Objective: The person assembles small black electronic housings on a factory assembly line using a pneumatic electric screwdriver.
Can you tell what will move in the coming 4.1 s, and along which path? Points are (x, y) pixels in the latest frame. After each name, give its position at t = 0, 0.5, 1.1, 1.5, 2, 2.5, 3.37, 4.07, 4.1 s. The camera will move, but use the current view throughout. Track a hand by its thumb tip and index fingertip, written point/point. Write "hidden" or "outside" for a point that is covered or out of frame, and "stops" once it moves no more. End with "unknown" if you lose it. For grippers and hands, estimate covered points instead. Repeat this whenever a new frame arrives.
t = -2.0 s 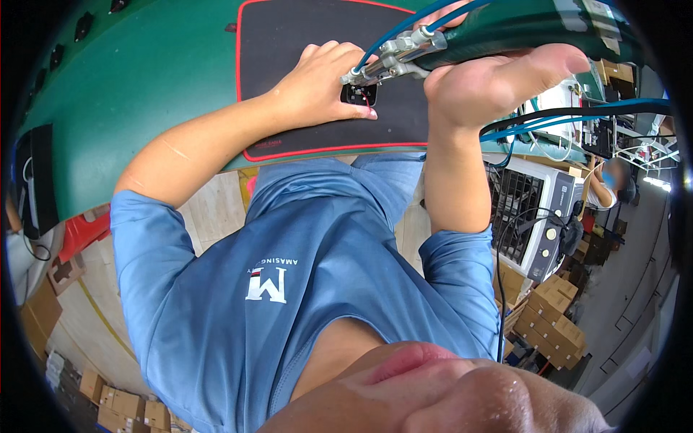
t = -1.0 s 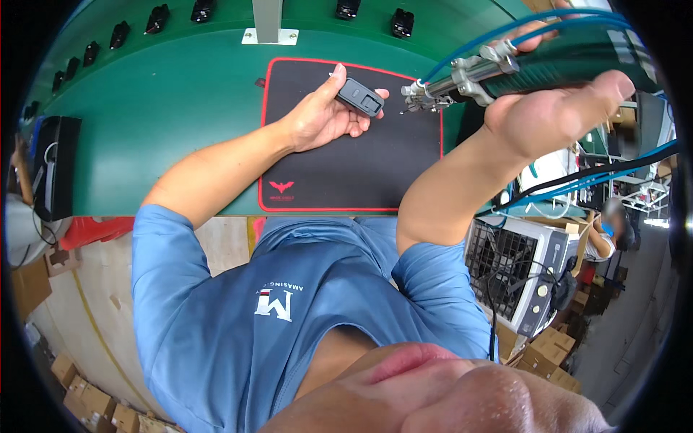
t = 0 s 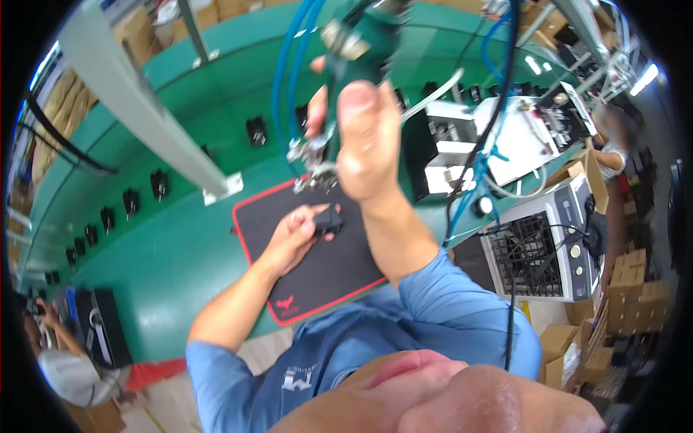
green pneumatic screwdriver: (352, 70) (365, 59) (376, 71) (338, 57) (331, 32) (430, 82) stops
small black electronic housing: (326, 222) (326, 218) (329, 224) (321, 227) (311, 226) (297, 231) hidden (318, 226) (318, 226)
left hand: (311, 222)/(316, 222) (311, 221)/(315, 223) (312, 227)/(324, 224) (304, 233)/(316, 230) (292, 231)/(303, 227) (286, 229)/(304, 209) (305, 225)/(322, 218) (299, 225)/(314, 226) (300, 226)/(314, 226)
right hand: (337, 90)/(327, 63) (371, 79)/(347, 69) (392, 86)/(357, 76) (367, 90)/(342, 77) (376, 80)/(348, 57) (459, 128)/(464, 113) (487, 248)/(477, 255) (561, 299)/(505, 269) (564, 299)/(507, 268)

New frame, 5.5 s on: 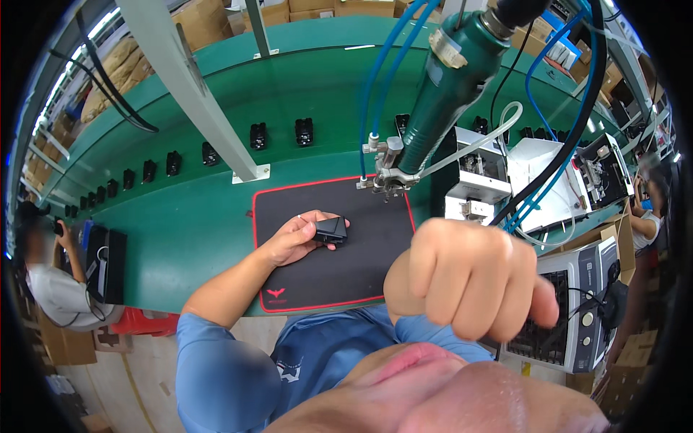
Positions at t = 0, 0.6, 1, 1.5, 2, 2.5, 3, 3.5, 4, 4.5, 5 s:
green pneumatic screwdriver: (444, 95) (444, 95) (444, 95) (444, 95) (454, 111) (401, 118) (367, 54) (402, 61) (417, 121) (434, 173) (436, 169)
small black electronic housing: (330, 231) (328, 234) (324, 235) (328, 236) (337, 225) hidden hidden hidden (284, 153) hidden hidden
small black electronic housing: (402, 124) (402, 124) (402, 124) (402, 124) (402, 124) (402, 124) (402, 124) (370, 177) (331, 241) (337, 241) (337, 240)
left hand: (310, 224)/(326, 228) (313, 218)/(332, 223) (312, 221)/(328, 227) (314, 221)/(329, 227) (334, 231)/(339, 198) (329, 142)/(331, 110) (350, 141)/(390, 119) (344, 161)/(346, 146) (348, 259)/(349, 214) (354, 260)/(351, 214) (354, 259)/(350, 213)
right hand: (554, 325)/(487, 302) (200, 366)/(202, 350) (254, 392)/(200, 378) (500, 259)/(481, 243) (423, 62)/(424, 68) (419, 70)/(395, 61) (365, 82)/(356, 68) (426, 70)/(387, 79) (502, 115)/(379, 73) (525, 206)/(360, 128) (511, 209)/(377, 122)

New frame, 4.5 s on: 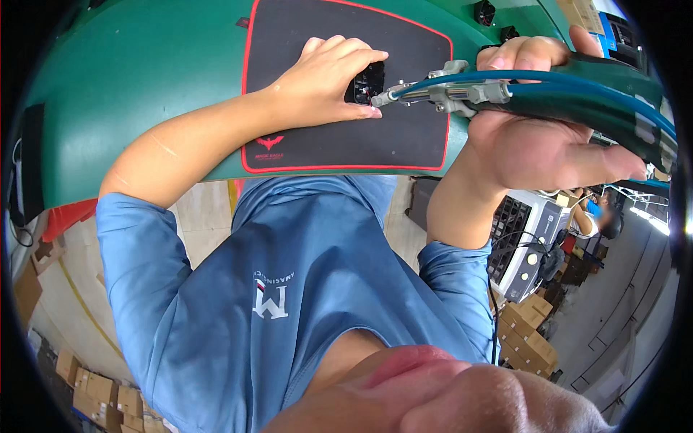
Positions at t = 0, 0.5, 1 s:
green pneumatic screwdriver: (563, 97) (560, 93) (594, 123)

